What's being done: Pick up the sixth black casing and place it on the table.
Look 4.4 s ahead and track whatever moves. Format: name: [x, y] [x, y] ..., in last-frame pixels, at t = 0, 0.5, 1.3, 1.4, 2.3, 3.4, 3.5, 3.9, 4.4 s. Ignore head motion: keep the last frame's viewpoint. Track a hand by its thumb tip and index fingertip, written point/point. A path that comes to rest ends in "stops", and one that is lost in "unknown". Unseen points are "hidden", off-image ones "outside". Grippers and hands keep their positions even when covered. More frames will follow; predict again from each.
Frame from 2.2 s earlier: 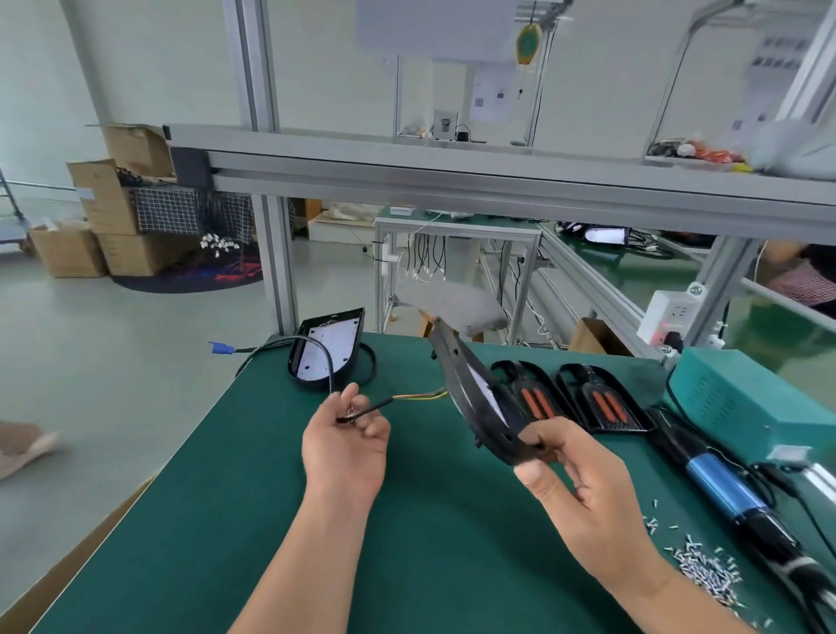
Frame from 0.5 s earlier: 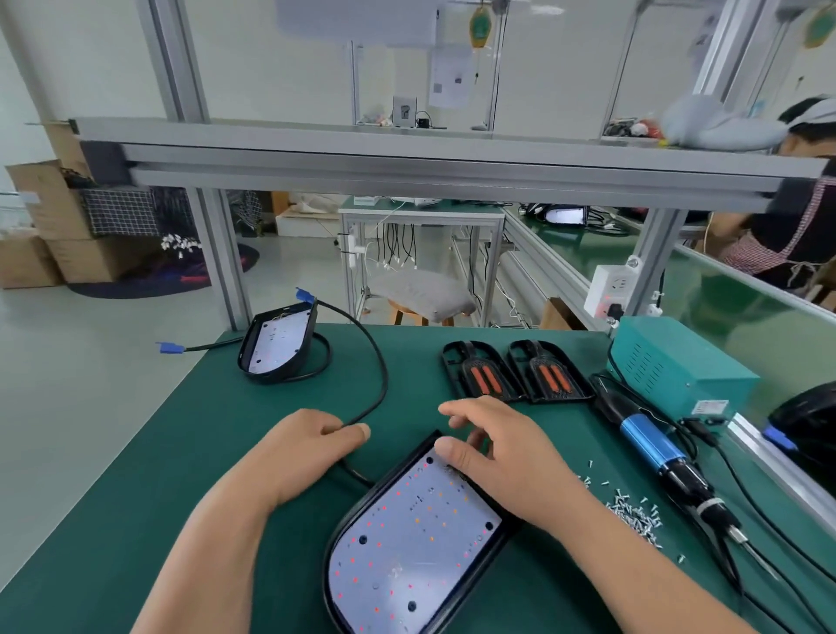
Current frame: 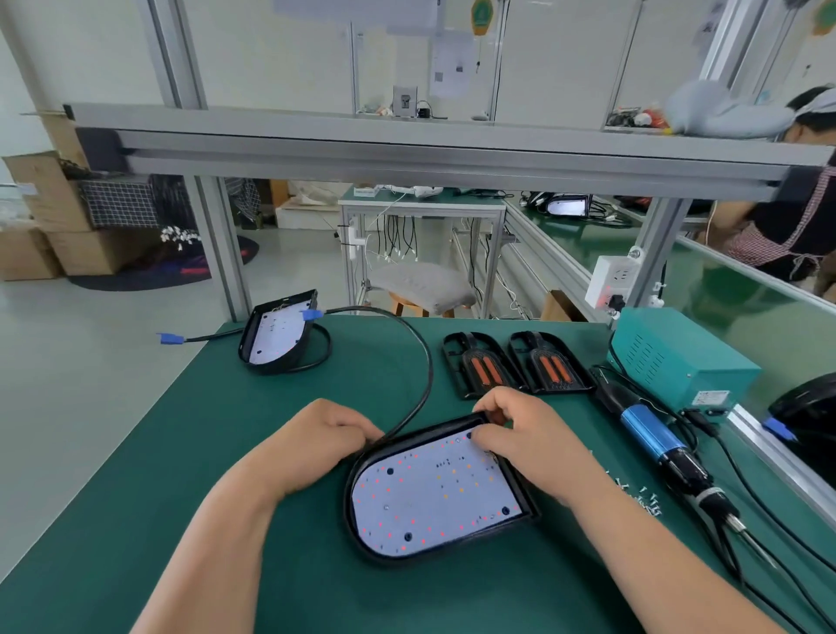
black casing with white LED board and cable: [438, 490] [446, 498] [394, 476] [393, 475] [422, 496] [443, 494] [442, 500] [436, 510] [438, 511]
black cover frame with orange reflectors: [482, 365] [482, 365] [487, 373] [486, 373] [502, 402] [496, 411] [483, 435] [447, 496] [451, 500]
left hand: [363, 441]/[391, 448] [400, 472]/[375, 486] [361, 446]/[346, 459] [362, 444]/[347, 458] [380, 457]/[386, 457] [400, 435]/[401, 451] [393, 439]/[390, 464] [411, 426]/[365, 456] [421, 445]/[385, 462]
right hand: [476, 435]/[478, 427] [492, 400]/[499, 418] [483, 400]/[491, 387] [475, 407]/[480, 389] [495, 419]/[533, 396] [543, 441]/[515, 390] [529, 461]/[498, 410] [490, 515]/[451, 464] [489, 528]/[466, 484]

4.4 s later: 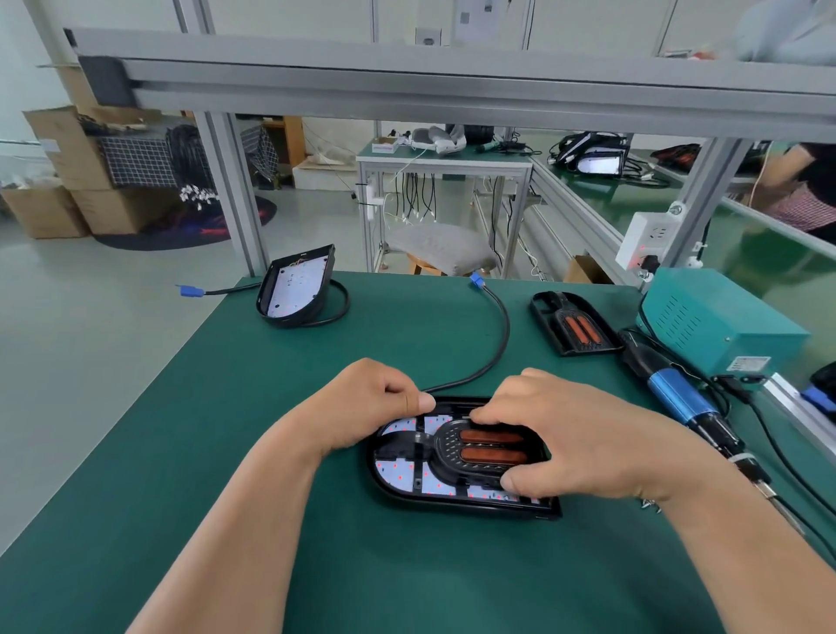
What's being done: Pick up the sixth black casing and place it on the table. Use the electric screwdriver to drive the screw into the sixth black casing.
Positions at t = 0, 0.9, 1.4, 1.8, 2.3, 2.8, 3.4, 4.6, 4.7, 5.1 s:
black casing with white LED board and cable: [455, 464] [472, 459] [481, 472] [480, 481] stops
black cover frame with orange reflectors: [470, 451] [502, 465] stops
blue and black electric screwdriver: [679, 396] [679, 396] [682, 393] [695, 371] [710, 343] [773, 338] [683, 331] [603, 324] stops
left hand: [439, 399]/[402, 416] [446, 403]/[434, 410] [455, 412]/[435, 427] [421, 382]/[438, 396] [422, 360]/[432, 373] [438, 375]/[448, 377] [449, 392]/[459, 385] [459, 398]/[464, 389] stops
right hand: [507, 481]/[484, 438] [631, 369]/[651, 365] [658, 416]/[693, 383] [684, 395]/[715, 393] [677, 333]/[675, 340] [739, 309]/[744, 316] [693, 283]/[668, 286] [598, 284]/[594, 296] [602, 283]/[592, 296] [599, 291]/[586, 299]

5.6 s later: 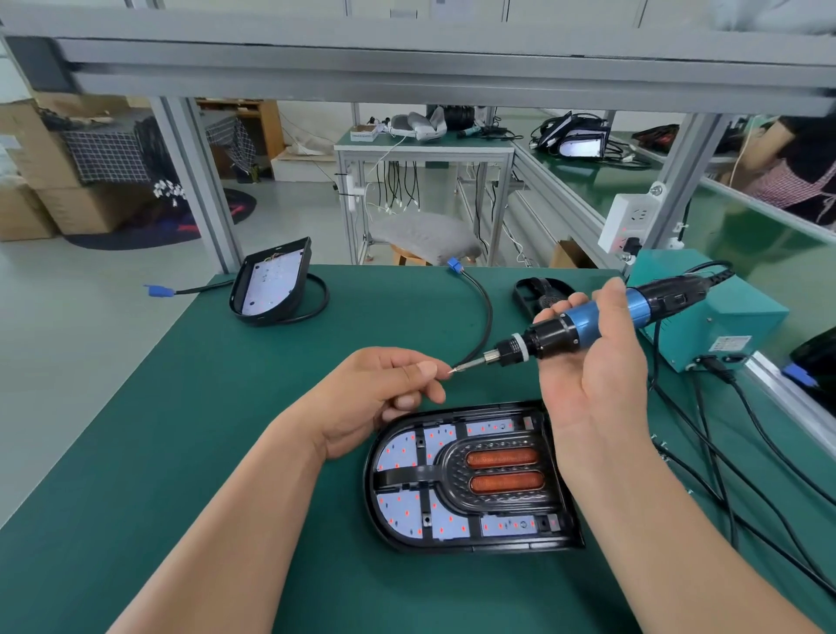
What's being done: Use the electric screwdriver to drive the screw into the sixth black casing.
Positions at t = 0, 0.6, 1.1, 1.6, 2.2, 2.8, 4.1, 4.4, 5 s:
blue and black electric screwdriver: [601, 319] [660, 299] [646, 293] [632, 294] [601, 297] [583, 297] [629, 313] [616, 314] [597, 310]
small silver screw: [449, 371] [509, 394] [522, 411] [519, 413] [515, 418] [513, 417] hidden hidden hidden
left hand: [430, 371]/[444, 378] [454, 406]/[448, 414] [454, 405]/[445, 417] [455, 404]/[447, 415] [459, 411]/[443, 426] [461, 409]/[443, 426] [415, 367]/[426, 367] [429, 360]/[441, 374] [437, 391]/[452, 383]
right hand: [601, 283]/[588, 290] [644, 258]/[642, 257] [618, 268]/[619, 255] [597, 272]/[600, 255] [556, 278]/[560, 263] [536, 293]/[537, 271] [618, 274]/[610, 265] [606, 273]/[599, 267] [590, 269]/[589, 272]

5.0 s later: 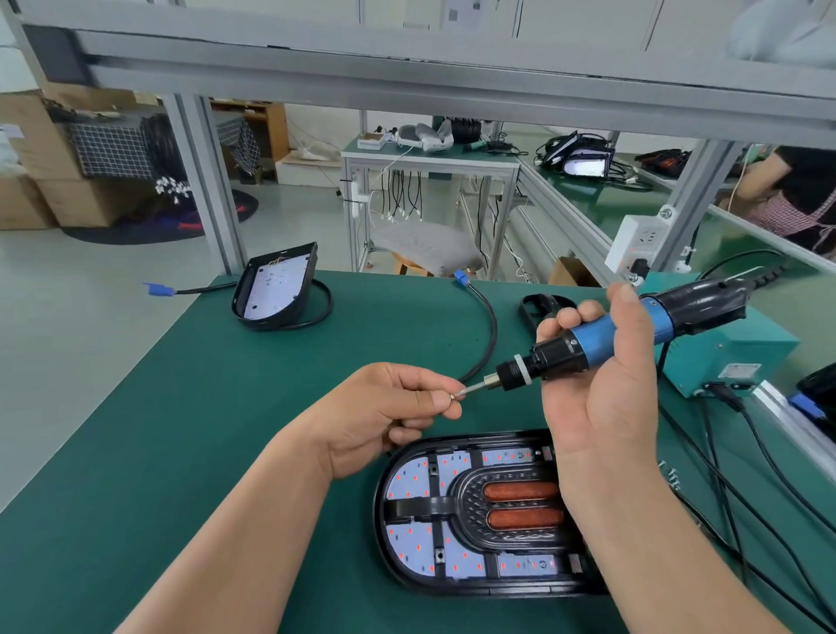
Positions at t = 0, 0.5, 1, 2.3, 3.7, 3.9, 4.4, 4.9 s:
blue and black electric screwdriver: [614, 333] [610, 337] [604, 336] [569, 339] [512, 358] [543, 351] [599, 338] [607, 339]
small silver screw: [453, 397] [455, 402] [455, 404] [448, 455] [436, 466] stops
left hand: [445, 408]/[461, 401] [447, 412]/[462, 404] [451, 414]/[461, 400] [434, 435]/[442, 440] [436, 431]/[432, 447] [437, 432]/[441, 442] [409, 406]/[437, 398] [433, 389]/[441, 400]
right hand: [609, 292]/[606, 294] [604, 295]/[600, 300] [603, 295]/[591, 306] [534, 313]/[541, 293] [457, 367]/[458, 328] [496, 354]/[496, 305] [570, 310]/[570, 287] [588, 308]/[588, 290]

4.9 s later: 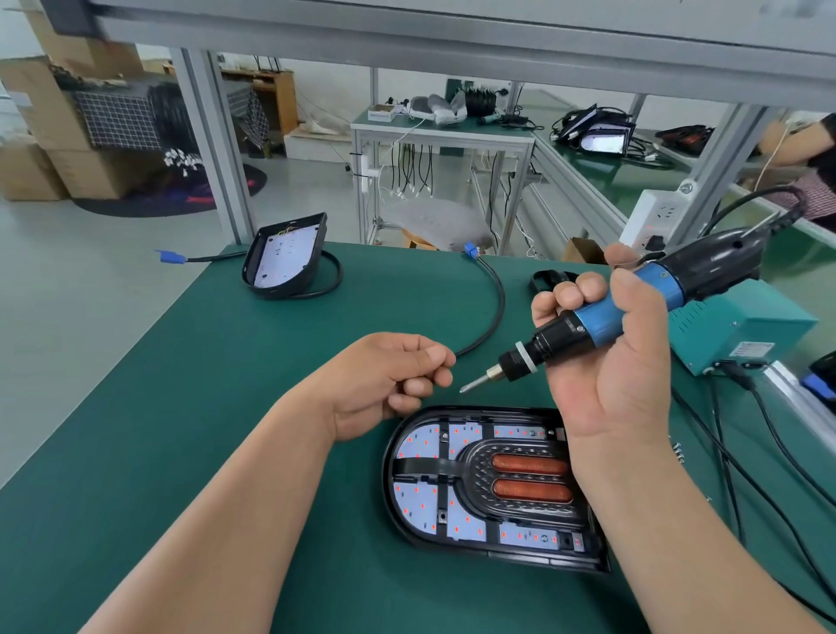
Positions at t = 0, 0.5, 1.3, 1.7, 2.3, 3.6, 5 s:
blue and black electric screwdriver: [619, 309] [619, 311] [621, 311] [623, 311] [616, 307] [613, 304] [594, 297]
left hand: [440, 358]/[449, 368] [444, 352]/[452, 368] [446, 375]/[453, 372] [441, 383]/[452, 371] [444, 385]/[453, 373] [447, 380]/[454, 370] [442, 372]/[447, 364]
right hand: [601, 277]/[603, 258] [600, 281]/[604, 263] [604, 280]/[610, 265] [603, 278]/[612, 264] [599, 273]/[606, 264] [636, 267]/[608, 267] [590, 271]/[576, 274]

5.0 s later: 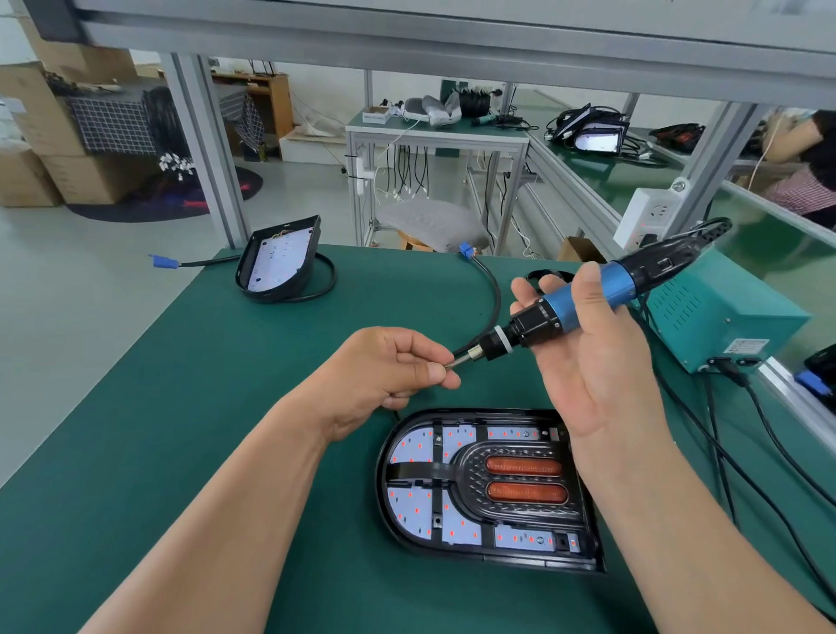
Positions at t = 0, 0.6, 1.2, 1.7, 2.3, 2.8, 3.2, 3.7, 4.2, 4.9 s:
black casing with white LED board and cable: [486, 490] [486, 490] [486, 488] [490, 471] [479, 444] [478, 442] [478, 443] [479, 445] [481, 446] [483, 456]
blue and black electric screwdriver: [585, 297] [586, 311] [607, 307] [591, 306] [562, 308] [549, 315] [548, 317] [530, 330] [533, 331] [592, 312]
small silver screw: [445, 367] [455, 374] [462, 381] [456, 414] [450, 458] [444, 470] [443, 478] [435, 486] [435, 487] hidden
left hand: [436, 374]/[441, 366] [445, 379]/[454, 367] [444, 413]/[439, 416] [449, 414]/[440, 419] [440, 393]/[428, 402] [439, 394]/[427, 405] [441, 395]/[429, 406] [442, 396]/[426, 407] [441, 397]/[427, 409] [402, 361]/[423, 358]
right hand: [581, 271]/[567, 274] [578, 280]/[565, 290] [598, 276]/[584, 291] [569, 279]/[564, 287] [528, 290]/[523, 278] [513, 298]/[505, 280] [510, 304]/[503, 283] [483, 321]/[475, 294] [487, 329]/[477, 302] [568, 282]/[555, 266]

